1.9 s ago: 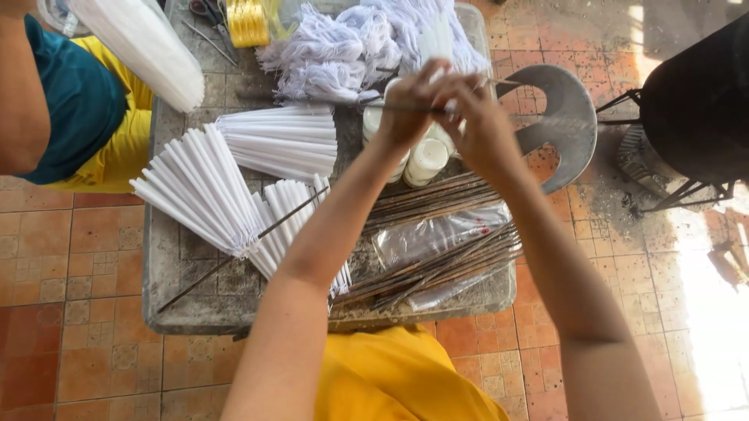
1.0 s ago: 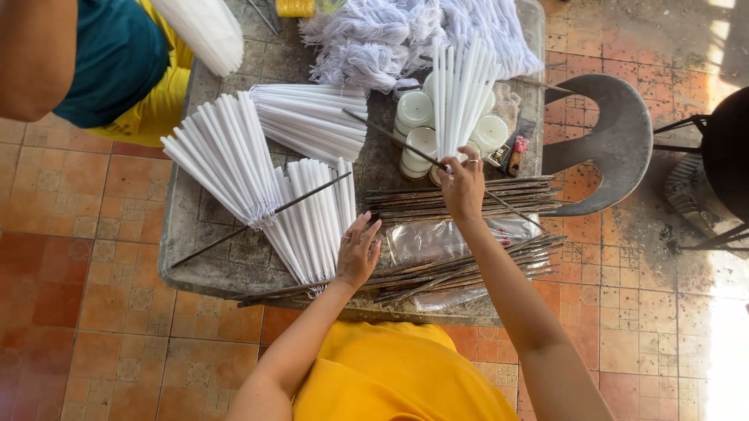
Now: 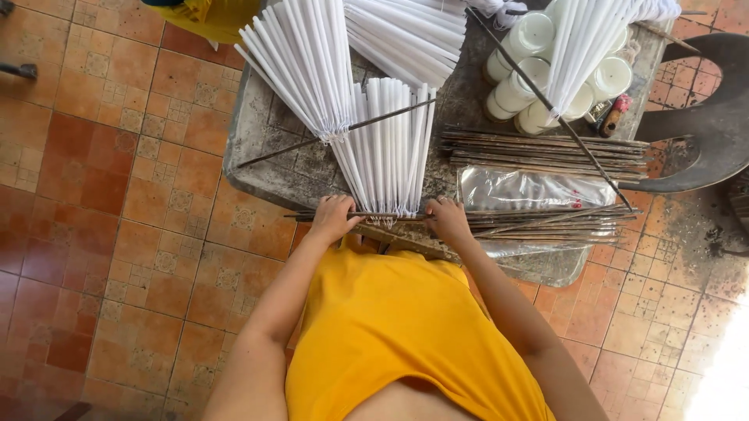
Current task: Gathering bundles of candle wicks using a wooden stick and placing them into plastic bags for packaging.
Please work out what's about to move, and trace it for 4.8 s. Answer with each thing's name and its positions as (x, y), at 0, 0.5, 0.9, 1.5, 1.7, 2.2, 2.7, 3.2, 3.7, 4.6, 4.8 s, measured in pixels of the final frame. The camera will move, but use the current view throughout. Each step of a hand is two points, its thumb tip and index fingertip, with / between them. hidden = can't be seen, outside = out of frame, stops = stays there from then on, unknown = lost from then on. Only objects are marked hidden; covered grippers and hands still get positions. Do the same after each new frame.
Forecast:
wooden stick with white candles: (392, 214) (392, 206) (391, 196) (384, 122) (344, 139) (246, 241) (304, 184) (290, 163) (285, 164) (319, 154) (381, 152)
wooden stick: hidden (389, 222) (393, 216) (378, 210) (378, 201) (384, 99) (493, 75) (504, 83) (484, 124) (466, 142) (417, 123)
bunch of white candles: hidden hidden (341, 184) (341, 184) (341, 184) (331, 130) (467, 179) (459, 156) (441, 191) (430, 203) (417, 190)
left hand: (360, 219)/(350, 214) (381, 213)/(369, 210) (378, 203)/(362, 204) (345, 144)/(328, 153) (257, 183)/(264, 161) (108, 299)/(119, 269) (257, 212)/(261, 196) (250, 189)/(248, 183) (259, 180)/(256, 177) (289, 161)/(281, 158) (341, 177)/(337, 168)
right hand: (426, 224)/(430, 214) (427, 209)/(435, 211) (413, 220)/(412, 207) (401, 218)/(408, 216) (403, 208)/(405, 201) (436, 116)/(438, 114) (586, 111)/(605, 103) (588, 113)/(607, 106) (549, 136)/(561, 125) (537, 145)/(530, 132) (485, 162)/(476, 150)

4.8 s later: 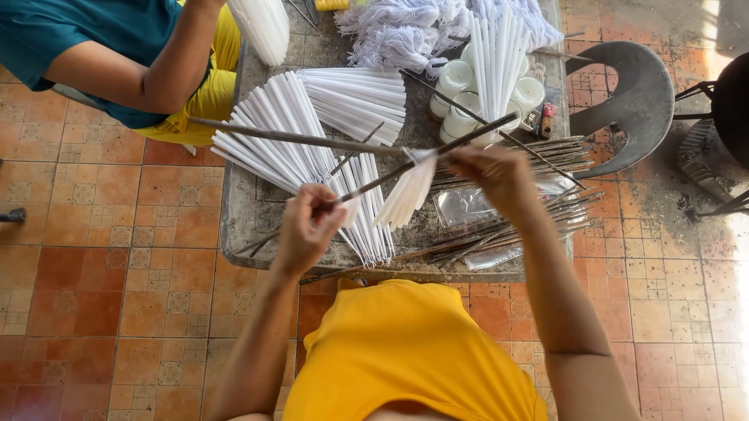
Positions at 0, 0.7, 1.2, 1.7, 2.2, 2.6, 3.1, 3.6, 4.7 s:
wooden stick with white candles: (369, 187) (410, 207) (384, 206) (348, 214) (332, 222) (308, 227) (201, 204) (298, 193) (306, 212)
wooden stick: (392, 151) (494, 225) (505, 243) hidden hidden hidden hidden hidden hidden
bunch of white candles: (406, 193) (425, 220) (385, 211) (369, 228) (338, 223) (310, 242) (230, 243) (304, 227) (311, 227)
wooden stick: (396, 258) (396, 258) (396, 258) (396, 258) (394, 259) (379, 248) (404, 182) (474, 186) (449, 157)
bunch of white candles: (365, 216) (365, 216) (365, 216) (365, 216) (365, 216) (365, 216) (400, 203) (443, 209) (417, 184)
left hand: (342, 212)/(337, 205) (384, 210)/(378, 211) (350, 201)/(346, 211) (321, 216)/(319, 224) (313, 226)/(306, 234) (283, 240)/(274, 242) (183, 227)/(184, 210) (283, 214)/(279, 209) (287, 219)/(283, 216)
right hand: (453, 168)/(443, 160) (554, 225)/(552, 219) (551, 233)/(545, 232) (541, 243)/(549, 215) (403, 259)/(403, 250) (387, 249)/(391, 240) (434, 173)/(442, 165) (539, 170)/(548, 167) (481, 143)/(484, 142)

